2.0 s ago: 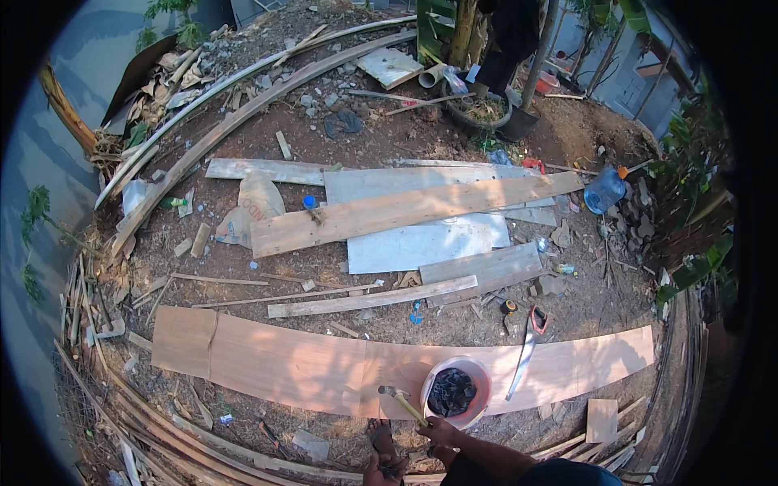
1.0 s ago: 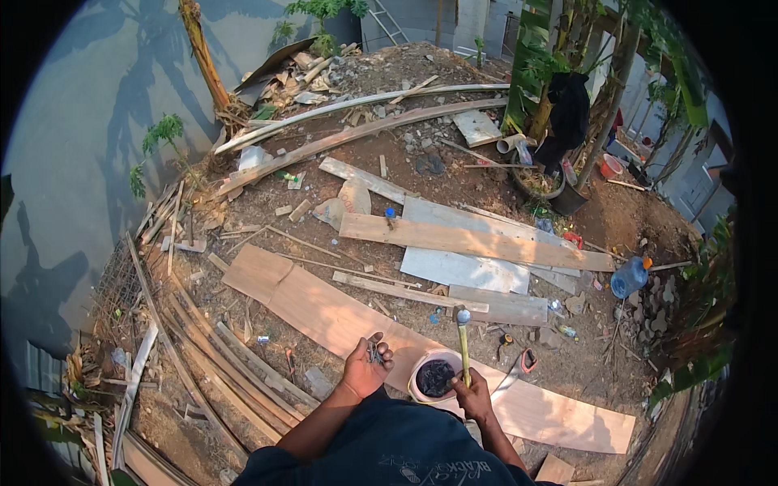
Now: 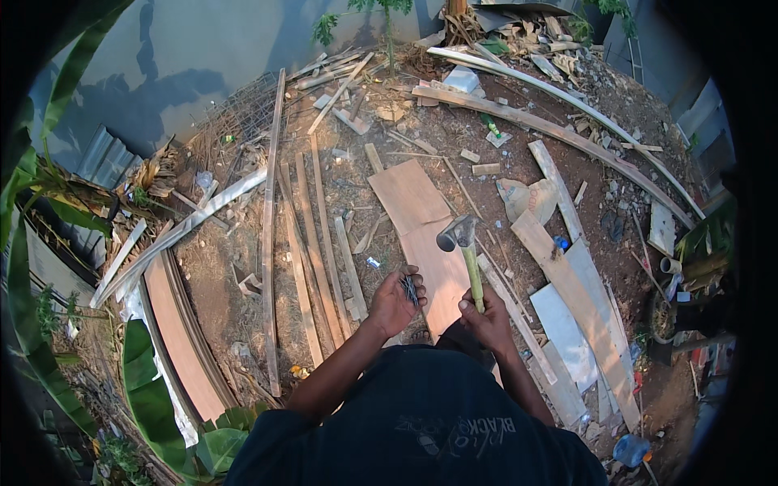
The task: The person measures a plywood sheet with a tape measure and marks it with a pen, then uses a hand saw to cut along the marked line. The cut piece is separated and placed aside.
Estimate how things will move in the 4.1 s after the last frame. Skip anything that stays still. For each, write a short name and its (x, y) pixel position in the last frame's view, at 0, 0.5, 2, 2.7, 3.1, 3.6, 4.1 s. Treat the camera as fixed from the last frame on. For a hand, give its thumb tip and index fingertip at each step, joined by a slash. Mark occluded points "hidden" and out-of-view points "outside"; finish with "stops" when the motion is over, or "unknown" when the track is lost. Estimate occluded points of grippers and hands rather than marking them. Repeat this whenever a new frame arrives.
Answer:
claw hammer with yellow-green handle: (470, 264) (396, 217) hidden (429, 139) (428, 120) (414, 105) (405, 81)
handful of nails: (410, 289) (353, 260) (307, 86) hidden hidden hidden hidden
left hand: (400, 270)/(413, 273) (341, 247)/(350, 248) (307, 76)/(309, 81) (392, 50)/(388, 54) (431, 63)/(425, 66) (460, 74)/(453, 73) (434, 78)/(437, 78)
right hand: (460, 302)/(464, 304) (406, 246)/(411, 244) (355, 196)/(354, 201) (414, 138)/(410, 144) (414, 113)/(408, 116) (405, 93)/(402, 102) (392, 69)/(391, 76)

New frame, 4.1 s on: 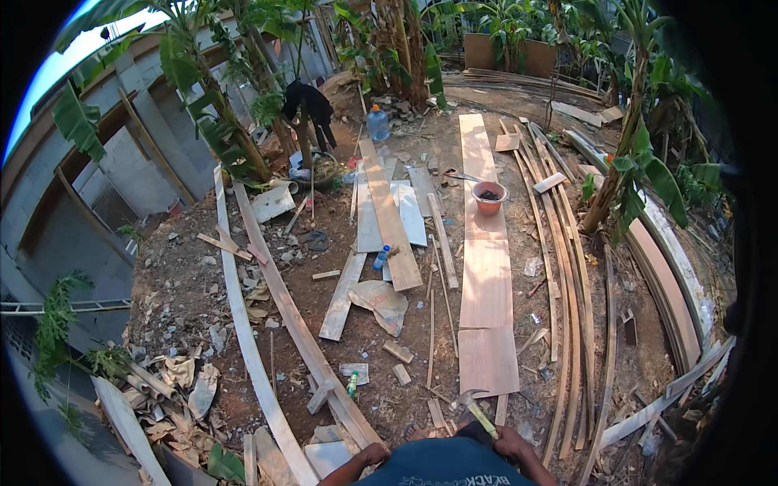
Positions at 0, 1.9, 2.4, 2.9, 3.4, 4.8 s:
claw hammer with yellow-green handle: (481, 418) (462, 410) hidden hidden hidden hidden
short plywood piece: (487, 361) (487, 361) (487, 361) (496, 373) (485, 374) (482, 380)
thin brown twig: (484, 328) (484, 328) (471, 330) (472, 322) (467, 346) (450, 353)
left hand: (394, 456)/(385, 459) (441, 305)/(436, 305) (473, 331)/(472, 327) (484, 316)/(483, 312) (470, 342)/(465, 339) (454, 347)/(458, 345)
right hand: (488, 441)/(489, 438) (446, 405)/(445, 411) (453, 419)/(462, 430) (475, 431)/(471, 429) (466, 429)/(463, 427) (461, 435)/(458, 436)

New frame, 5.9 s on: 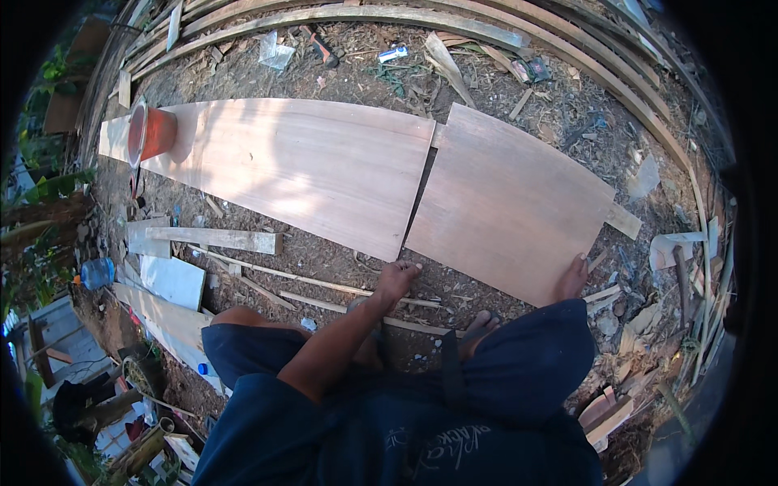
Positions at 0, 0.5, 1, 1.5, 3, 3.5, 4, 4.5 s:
short plywood piece: (507, 204) (511, 207) (500, 230) (498, 216) (496, 217) (496, 221) (487, 213) (487, 213)
left hand: (420, 267)/(419, 276) (429, 316)/(423, 314) (421, 293)/(415, 294) (413, 271)/(407, 277) (400, 263)/(386, 275) (394, 263)/(385, 274) (384, 259)/(378, 268) (381, 257)/(373, 267)
right hand: (581, 256)/(573, 254) (576, 263)/(578, 262) (575, 267)/(567, 266) (572, 257)/(567, 260) (570, 259)/(568, 260) (567, 259)/(559, 260) (573, 305)/(582, 295) (569, 297)/(577, 297)

